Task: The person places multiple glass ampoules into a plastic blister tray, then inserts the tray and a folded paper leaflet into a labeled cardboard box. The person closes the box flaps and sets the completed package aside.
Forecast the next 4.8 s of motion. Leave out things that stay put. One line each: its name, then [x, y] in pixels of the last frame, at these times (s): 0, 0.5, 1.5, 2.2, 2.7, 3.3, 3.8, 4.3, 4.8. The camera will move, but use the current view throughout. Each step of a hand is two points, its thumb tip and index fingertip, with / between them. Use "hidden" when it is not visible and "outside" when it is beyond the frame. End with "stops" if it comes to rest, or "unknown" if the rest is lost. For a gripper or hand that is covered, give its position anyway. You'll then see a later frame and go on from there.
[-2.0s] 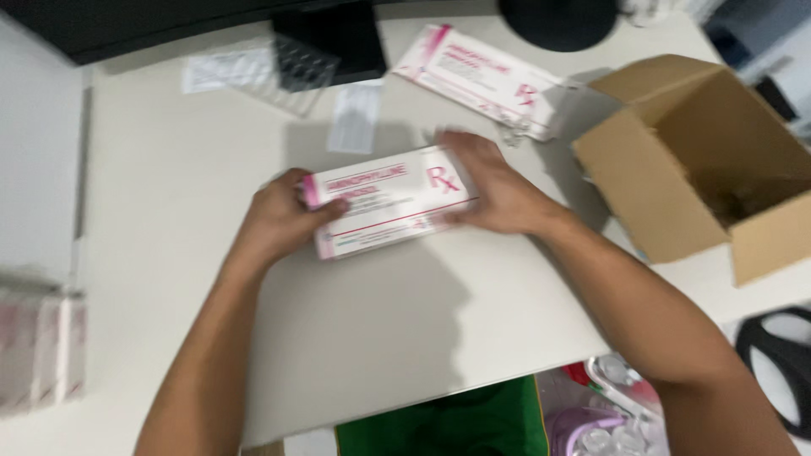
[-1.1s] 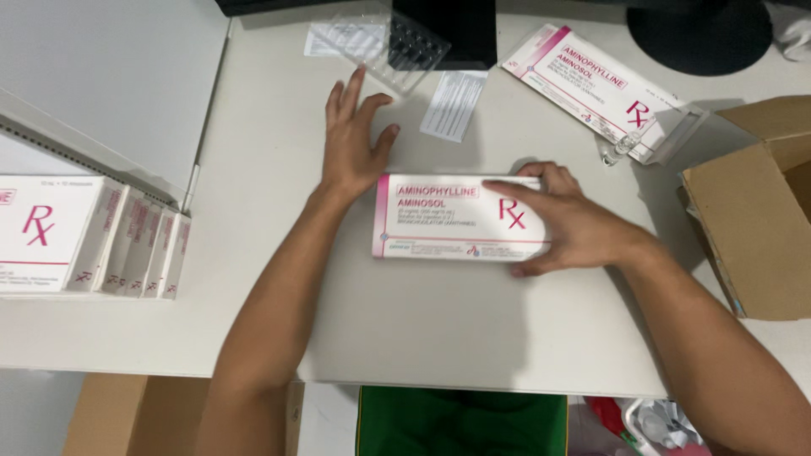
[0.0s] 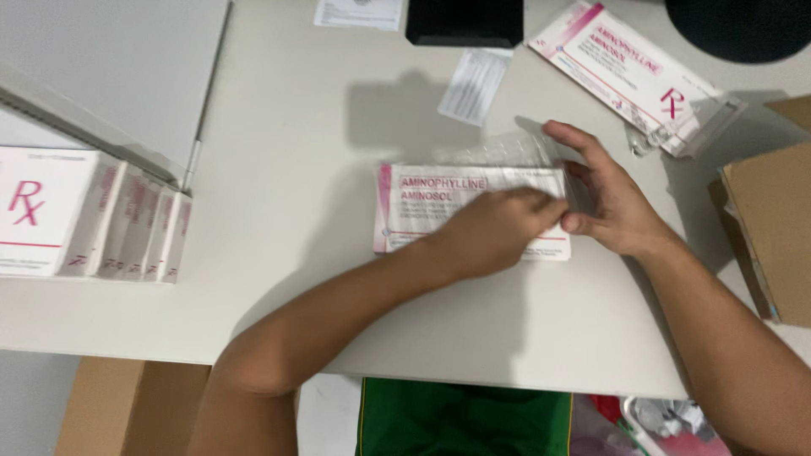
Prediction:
clear plastic blister tray: [479, 190] [484, 203] [478, 199] [478, 199] [478, 199] [469, 207] [474, 204] [490, 215] [490, 215]
open brown cardboard box: [776, 215] [776, 215] [776, 215] [776, 215] [776, 215] [776, 215] [776, 215] outside [743, 97]
clear glass ampoule: [650, 139] [650, 139] [649, 130] [540, 183] [405, 156] [390, 211] [399, 216] [405, 233] [405, 233]
left hand: [537, 231]/[553, 211] [444, 267]/[492, 153] [478, 288]/[513, 135] [526, 194]/[533, 131] [407, 174]/[423, 125] [393, 214]/[377, 191] [404, 213]/[425, 148] [492, 170]/[480, 36] [541, 157]/[516, 86]
right hand: [562, 238]/[549, 126] [541, 263]/[547, 189] [661, 136]/[699, 77] [553, 196]/[579, 164] [532, 198]/[556, 156] [520, 215]/[515, 179] [524, 205]/[523, 170] [766, 230]/outside [675, 165]/[660, 133]

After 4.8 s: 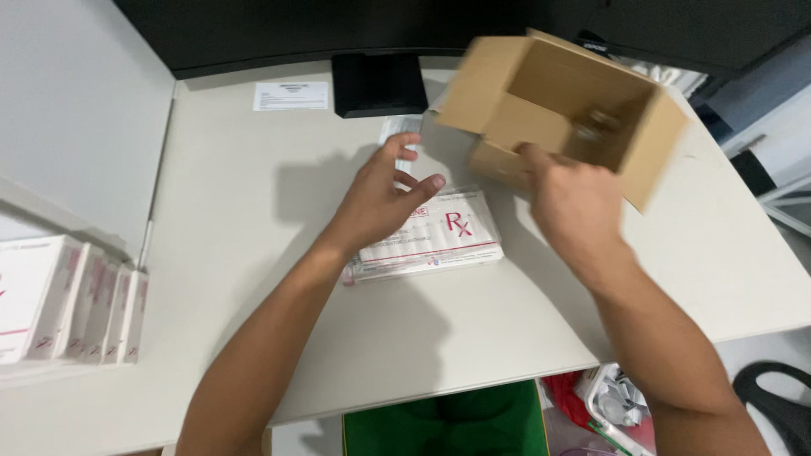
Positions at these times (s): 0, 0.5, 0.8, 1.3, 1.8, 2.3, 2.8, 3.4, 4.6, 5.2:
open brown cardboard box: [564, 117] [438, 93] [431, 101] [431, 118] [438, 122] [435, 124] [431, 129] [406, 134] stops
clear glass ampoule: hidden hidden hidden hidden hidden hidden hidden [405, 181] [327, 199] [343, 227]
clear glass ampoule: hidden hidden hidden hidden hidden hidden hidden [425, 181] [381, 216] [366, 231]
left hand: [444, 176]/[417, 131] [376, 144]/[366, 133] [391, 155]/[361, 134] [388, 161]/[359, 139] [393, 170]/[364, 147] [391, 171]/[362, 150] [392, 165]/[356, 148] [434, 222]/[384, 160] [355, 245]/[350, 205] [371, 265]/[364, 240]
right hand: [541, 169]/[525, 149] [450, 167]/[421, 146] [439, 180]/[416, 162] [458, 150]/[446, 134] [442, 131]/[426, 99] [444, 134]/[436, 130] [453, 134]/[451, 120] [430, 200]/[415, 195] [395, 246]/[383, 207] [389, 258]/[372, 234]

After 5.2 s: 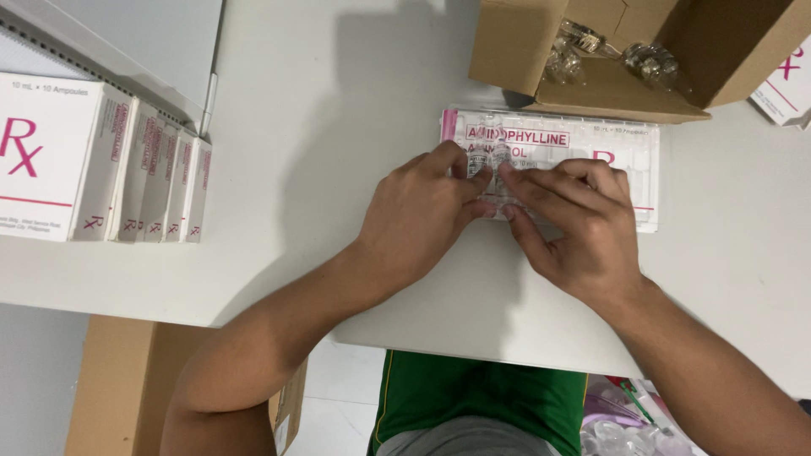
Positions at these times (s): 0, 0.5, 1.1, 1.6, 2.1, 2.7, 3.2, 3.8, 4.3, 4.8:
clear glass ampoule: [480, 165] hidden hidden hidden hidden [462, 167] stops
clear glass ampoule: hidden hidden hidden [580, 73] [545, 185] [537, 198] [536, 219] [522, 155] [517, 176] [517, 174]
clear glass ampoule: hidden hidden hidden [603, 68] [560, 182] [555, 220] [556, 236] [583, 161] [544, 183] [532, 189]
left hand: [488, 214]/[488, 178] [485, 177]/[488, 147] [532, 100]/[544, 84] [577, 120]/[597, 53] [548, 213]/[554, 190] [532, 240]/[545, 216] [537, 261]/[534, 207] [501, 181]/[510, 141] [520, 210]/[519, 175] [523, 220]/[523, 172]
right hand: [512, 212]/[505, 177] [552, 171]/[557, 144] [566, 99]/[566, 79] [649, 68]/[633, 52] [607, 145]/[608, 119] [515, 244]/[567, 187] [522, 244]/[559, 194] [547, 198]/[588, 118] [526, 228]/[537, 160] [526, 233]/[532, 165]

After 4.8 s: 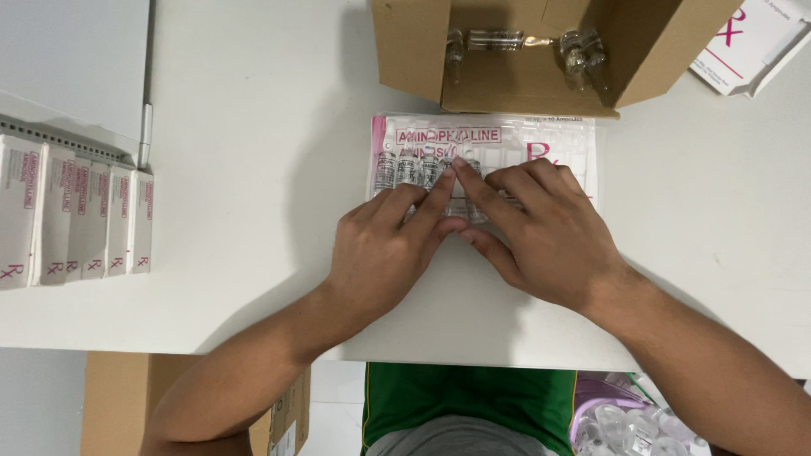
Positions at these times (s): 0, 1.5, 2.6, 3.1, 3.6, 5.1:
clear glass ampoule: [454, 51] [454, 51] [479, 37] [475, 61] [518, 185] [487, 225]
left hand: [462, 225]/[451, 176] [459, 222]/[459, 192] [451, 218]/[436, 186] [447, 209]/[435, 178] [477, 246]/[449, 187] [484, 272]/[488, 224]
right hand: [467, 238]/[461, 167] [482, 227]/[478, 198] [452, 73]/[466, 17] [481, 85]/[478, 34] [528, 199]/[526, 181] [462, 265]/[500, 203]

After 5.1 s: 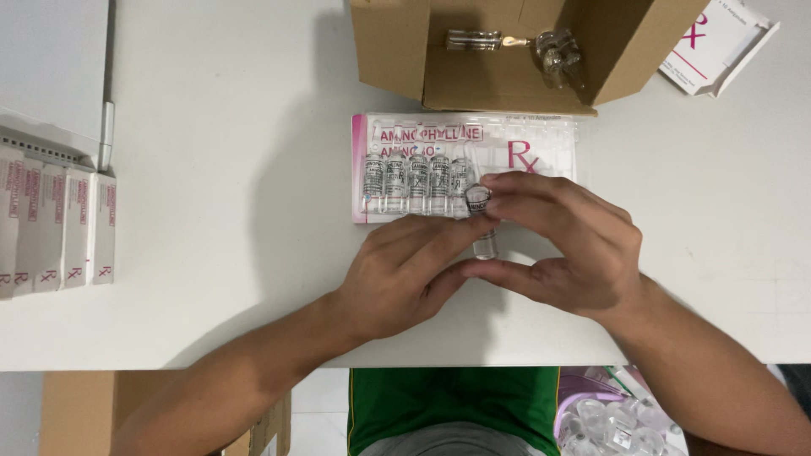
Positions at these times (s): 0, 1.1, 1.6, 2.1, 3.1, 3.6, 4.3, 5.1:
clear glass ampoule: [482, 220] [491, 193] [491, 181] [490, 181] [480, 182] stops
bunch of clear glass ampoules: [558, 56] [558, 56] [558, 56] [558, 56] [564, 51] [550, 55] [531, 61] [485, 254]
left hand: [480, 270]/[486, 219] [454, 263]/[491, 230] [463, 246]/[475, 205] [462, 250]/[483, 215] [463, 267]/[480, 227] [463, 270]/[476, 229] [457, 263]/[461, 206] [473, 254]/[502, 222]
right hand: [458, 263]/[499, 196] [486, 234]/[499, 169] [486, 226]/[493, 153] [489, 227]/[488, 162] [556, 101]/[561, 91] [551, 83]/[555, 80] [568, 83]/[562, 84] [511, 219]/[501, 196]

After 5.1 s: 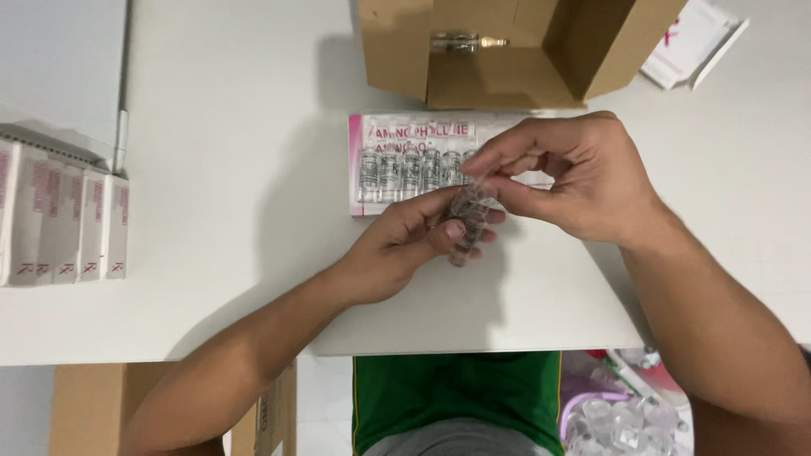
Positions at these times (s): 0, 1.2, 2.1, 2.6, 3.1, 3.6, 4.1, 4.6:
bunch of clear glass ampoules: [468, 222] [434, 222] [434, 227] [428, 262] [418, 273] [423, 266] [399, 270] [416, 256]
left hand: [457, 223]/[485, 194] [424, 223]/[479, 208] [451, 266]/[474, 248] [460, 300]/[492, 272] [442, 315]/[474, 297] [418, 266]/[466, 283] [408, 267]/[455, 282] [413, 279]/[453, 270]
right hand: [490, 185]/[479, 164] [461, 204]/[458, 133] [448, 230]/[444, 194] [440, 264]/[470, 248] [433, 304]/[442, 255] [435, 267]/[436, 244] [435, 260]/[428, 244] [448, 242]/[432, 231]

